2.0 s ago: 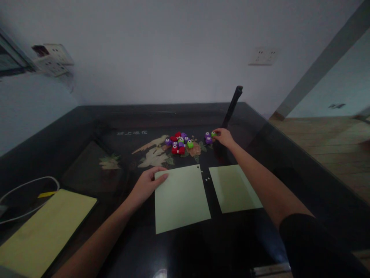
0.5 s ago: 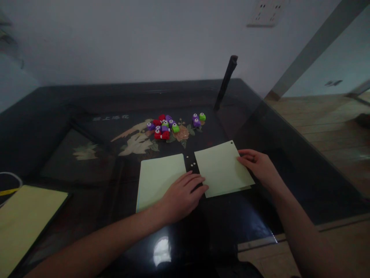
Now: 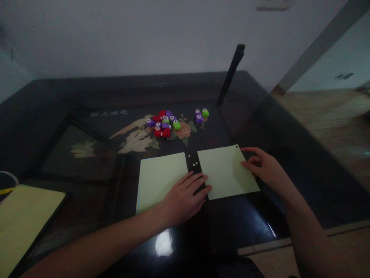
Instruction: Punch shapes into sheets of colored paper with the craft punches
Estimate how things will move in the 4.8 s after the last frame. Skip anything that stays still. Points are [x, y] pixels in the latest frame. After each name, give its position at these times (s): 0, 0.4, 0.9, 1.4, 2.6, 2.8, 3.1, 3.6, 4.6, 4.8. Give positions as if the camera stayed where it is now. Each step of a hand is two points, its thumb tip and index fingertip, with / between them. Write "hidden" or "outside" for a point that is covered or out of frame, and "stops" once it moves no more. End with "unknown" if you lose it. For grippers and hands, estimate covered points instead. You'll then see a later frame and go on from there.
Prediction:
light green paper sheet: [162, 178] [162, 178] [162, 178] [163, 183] [146, 200] [145, 201] [148, 201] [160, 196] [165, 189] [165, 190]
red craft punch: [166, 133] [166, 133] [166, 133] [166, 133] [166, 133] [165, 133] [171, 135] [204, 153] [202, 159] [202, 161]
left hand: [203, 199]/[211, 188] [203, 199]/[210, 189] [154, 164]/[156, 157] [152, 170]/[152, 159] [147, 167]/[149, 167] [148, 169]/[149, 168] [150, 169]/[152, 167] [155, 170]/[155, 169] [154, 169]/[155, 165] [156, 170]/[156, 169]
right hand: [241, 162]/[240, 152] [240, 162]/[240, 150] [241, 160]/[240, 157] [241, 159]/[241, 157] [163, 134]/[161, 130] [166, 136]/[163, 132] [172, 137]/[168, 132] [199, 157]/[201, 148] [203, 158]/[198, 154] [201, 161]/[199, 156]

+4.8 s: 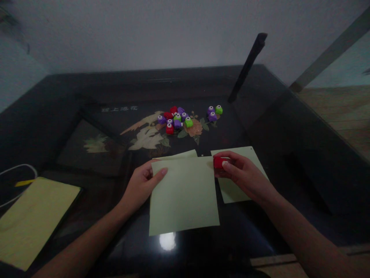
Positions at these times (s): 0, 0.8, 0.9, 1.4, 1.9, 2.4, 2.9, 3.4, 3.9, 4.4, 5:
right hand: [219, 163]/[215, 157] [213, 174]/[208, 161] [212, 176]/[207, 159] [212, 171]/[207, 160] [212, 172]/[207, 160] [210, 175]/[208, 167] [210, 172]/[211, 167] [211, 172]/[212, 167] [211, 171]/[212, 165] [211, 166]/[208, 161] [213, 163]/[208, 161]

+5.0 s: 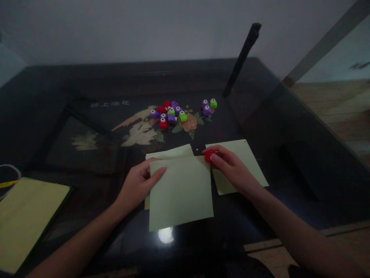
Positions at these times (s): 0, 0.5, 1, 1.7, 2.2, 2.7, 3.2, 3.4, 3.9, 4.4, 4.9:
light green paper sheet: [181, 191] [178, 189] [177, 187] [182, 193] [187, 200] [188, 202] [190, 204] [190, 205] stops
red craft punch: [210, 156] [215, 152] [217, 151] [224, 160] [226, 162] [225, 164] [228, 164] [228, 165] [226, 166] [223, 168] [225, 165]
right hand: [207, 156]/[203, 155] [217, 147]/[211, 148] [217, 150]/[212, 147] [208, 160]/[211, 162] [208, 162]/[210, 165] [208, 162]/[211, 167] [210, 162]/[209, 164] [210, 163]/[211, 166] [211, 165]/[210, 167] [210, 166]/[209, 169] [209, 164]/[208, 165]

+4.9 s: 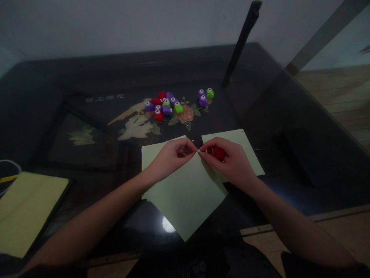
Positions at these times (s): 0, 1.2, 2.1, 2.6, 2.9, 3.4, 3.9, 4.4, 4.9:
light green paper sheet: [186, 194] [186, 193] [181, 188] [180, 189] [180, 191] [181, 190] [181, 187] [194, 197] [193, 191]
left hand: [203, 158]/[196, 156] [205, 158]/[198, 156] [205, 158]/[199, 153] [205, 159]/[198, 153] [205, 159]/[199, 155] [205, 159]/[200, 155] [202, 154]/[198, 153] [192, 143]/[196, 143] [191, 146]/[193, 150]

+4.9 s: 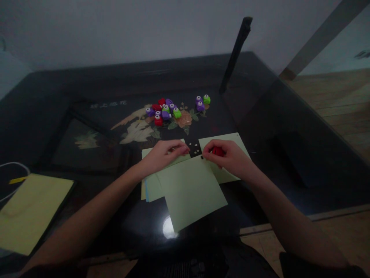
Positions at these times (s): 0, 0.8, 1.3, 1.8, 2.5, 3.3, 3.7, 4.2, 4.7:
light green paper sheet: [190, 192] [187, 185] [189, 175] [229, 158] [228, 157] [226, 161] stops
light green paper sheet: [156, 182] [156, 182] [156, 182] [156, 182] [156, 182] [156, 182] [169, 169] [168, 169] [161, 163]
red craft punch: [217, 152] [216, 150] [220, 151] [258, 140] [262, 136] [213, 106] [210, 107] stops
left hand: [188, 149]/[190, 152] [179, 161]/[181, 160] [174, 152]/[177, 147] [195, 184]/[204, 182] [213, 198]/[220, 186] [144, 159]/[152, 154] [149, 160]/[148, 146] [149, 160]/[149, 147] [146, 155]/[146, 151]
right hand: [203, 154]/[204, 157] [201, 152]/[207, 156] [206, 153]/[216, 158] [243, 144]/[253, 149] [246, 136]/[248, 137] [209, 107]/[211, 102] [209, 109]/[210, 103] [221, 141]/[218, 140] [209, 155]/[205, 156]

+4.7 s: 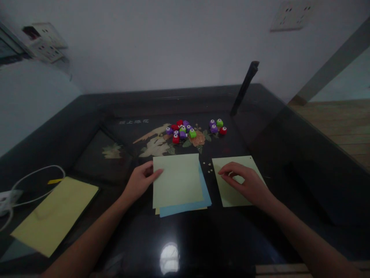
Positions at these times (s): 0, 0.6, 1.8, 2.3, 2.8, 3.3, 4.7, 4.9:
light green paper sheet: [177, 179] [201, 183] [190, 183] [190, 183] [191, 180] [192, 178] [195, 186] [195, 186]
green craft punch: [193, 134] [193, 134] [193, 134] [194, 133] [232, 150] [230, 161] [227, 169] [227, 170]
left hand: [165, 170]/[163, 166] [183, 170]/[181, 165] [178, 172]/[183, 166] [179, 171]/[183, 167] [177, 170]/[181, 166] [176, 171]/[177, 171] [181, 178]/[180, 179] [181, 179]/[181, 179]
right hand: [223, 176]/[220, 176] [220, 175]/[225, 181] [193, 133]/[195, 132] [190, 136]/[194, 133] [225, 157]/[223, 146] [231, 160]/[221, 160] [222, 175]/[222, 176] [221, 175]/[223, 176]

